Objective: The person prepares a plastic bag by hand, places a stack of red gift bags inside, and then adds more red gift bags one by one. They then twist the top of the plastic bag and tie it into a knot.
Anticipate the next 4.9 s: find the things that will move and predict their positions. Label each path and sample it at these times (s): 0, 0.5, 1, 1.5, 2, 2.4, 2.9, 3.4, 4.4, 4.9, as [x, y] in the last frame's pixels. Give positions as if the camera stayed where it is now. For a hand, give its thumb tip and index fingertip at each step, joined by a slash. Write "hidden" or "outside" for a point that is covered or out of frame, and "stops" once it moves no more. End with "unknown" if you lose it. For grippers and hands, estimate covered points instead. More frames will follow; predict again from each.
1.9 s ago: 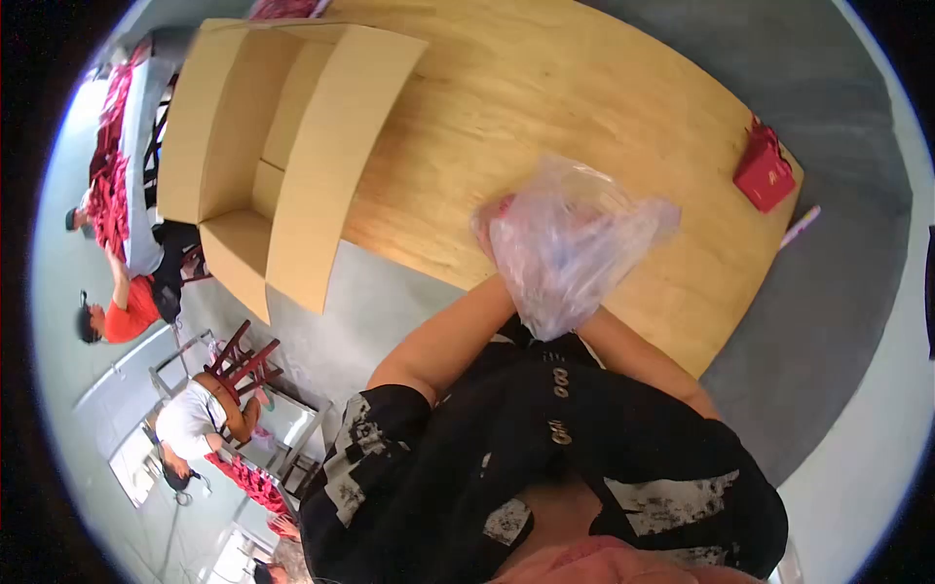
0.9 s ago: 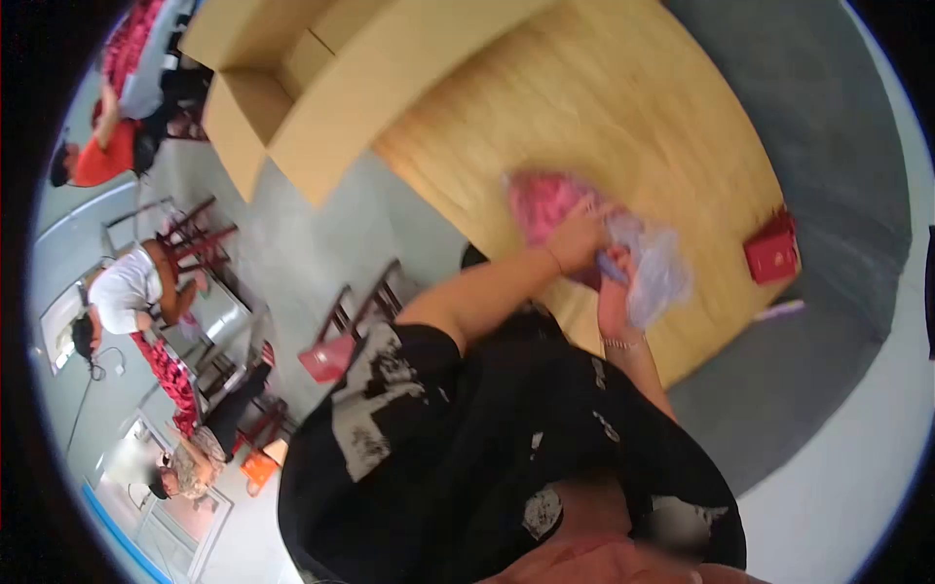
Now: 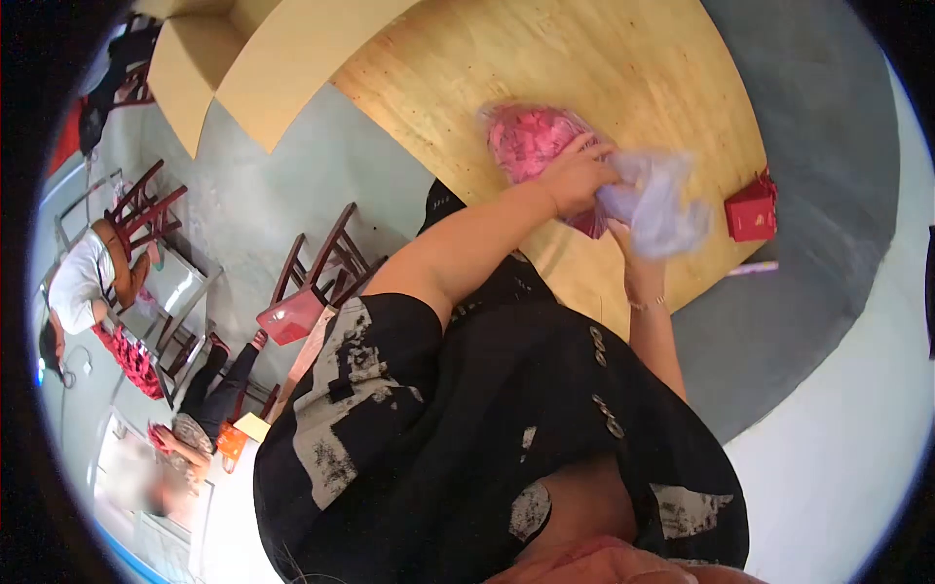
clear plastic bag filled with red gift bags: [552, 164] [556, 166] [576, 163] [588, 169] [583, 164] [566, 158] [580, 165] [592, 171] [592, 178] [592, 182]
left hand: [592, 197]/[616, 188] [593, 199]/[609, 187] [607, 188]/[619, 170] [614, 180]/[621, 167] [603, 172]/[607, 162] [605, 178]/[614, 169] [598, 175]/[608, 163] [608, 177]/[617, 170] [606, 197]/[620, 186] [624, 206]/[615, 201]
right hand: [630, 220]/[635, 213] [576, 226]/[587, 206] [585, 221]/[603, 211] [593, 224]/[614, 226] [631, 163]/[620, 146] [625, 243]/[624, 236] [647, 179]/[673, 135] [647, 189]/[650, 176] [630, 227]/[641, 198] [616, 246]/[620, 243]

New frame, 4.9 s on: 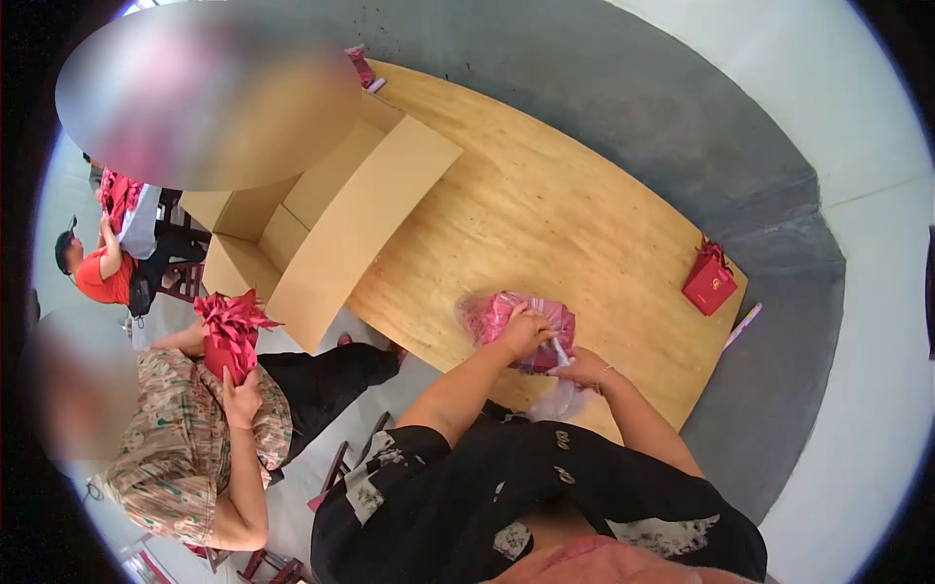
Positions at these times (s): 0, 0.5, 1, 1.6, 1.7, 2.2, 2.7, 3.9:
clear plastic bag filled with red gift bags: [523, 330] [508, 339] [490, 362] [439, 407] [430, 412] [378, 442] [366, 445] [405, 430]
left hand: [553, 336]/[547, 337] [554, 359]/[561, 334] [526, 366]/[529, 364] [476, 415]/[475, 413] [467, 420]/[467, 416] [445, 442]/[445, 425] [421, 456]/[422, 438] [420, 412]/[420, 429]
right hand: [560, 368]/[566, 366] [557, 346]/[575, 297] [590, 361]/[552, 360] [489, 413]/[485, 396] [501, 416]/[508, 406] [388, 460]/[405, 424] [391, 478]/[396, 435] [407, 461]/[440, 390]

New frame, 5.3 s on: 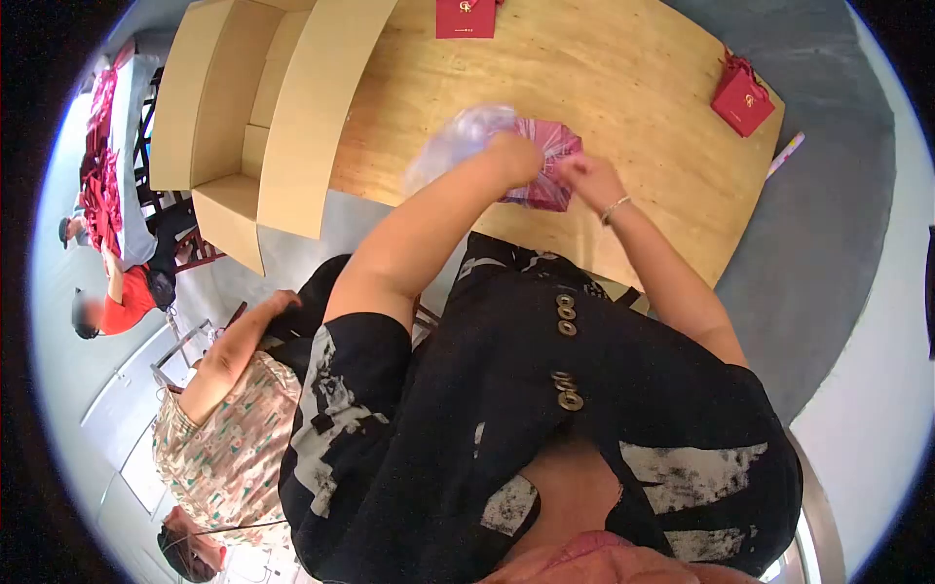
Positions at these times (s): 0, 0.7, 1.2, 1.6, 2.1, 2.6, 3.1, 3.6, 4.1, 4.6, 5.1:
left hand: [527, 171]/[520, 170] [522, 205]/[521, 194] [529, 187]/[528, 180] [536, 165]/[529, 170] [529, 171]/[531, 164] [521, 166]/[519, 154] [521, 162]/[521, 147] [517, 164]/[519, 150] [519, 174]/[523, 162] [540, 180]/[536, 160] [540, 176]/[534, 162]
right hand: [557, 172]/[555, 173] [527, 155]/[514, 155] [576, 155]/[566, 148] [545, 210]/[543, 197] [539, 181]/[530, 166] [534, 169]/[534, 156] [535, 158]/[547, 144] [534, 169]/[537, 152] [537, 159]/[539, 147] [545, 173]/[539, 169] [558, 149]/[554, 147]

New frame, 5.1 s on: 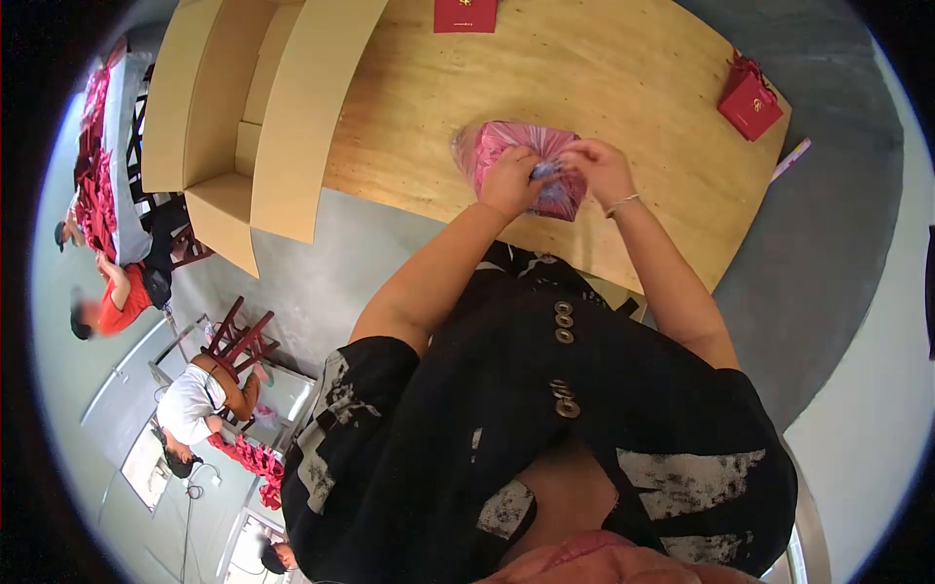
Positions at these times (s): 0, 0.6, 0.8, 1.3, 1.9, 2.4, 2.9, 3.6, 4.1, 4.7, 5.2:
clear plastic bag filled with red gift bags: [526, 168] [537, 165] [541, 161] [538, 164] [547, 167] [539, 163] [537, 186] [516, 183] [515, 189] [518, 190] [527, 190]
left hand: [547, 181]/[540, 166] [553, 179]/[553, 162] [544, 174]/[536, 161] [536, 174]/[525, 172] [549, 148]/[546, 118] [542, 117]/[521, 120] [463, 163]/[467, 169] [448, 199]/[477, 180] [436, 208]/[465, 195] [445, 196]/[463, 196] [498, 221]/[519, 208]
right hand: [566, 154]/[562, 151] [564, 202]/[577, 173] [536, 190]/[548, 159] [534, 177]/[544, 162] [565, 247]/[569, 238] [560, 200]/[555, 194] [603, 192]/[619, 190] [467, 119]/[479, 138] [475, 137]/[476, 144] [487, 134]/[495, 139] [542, 138]/[549, 149]

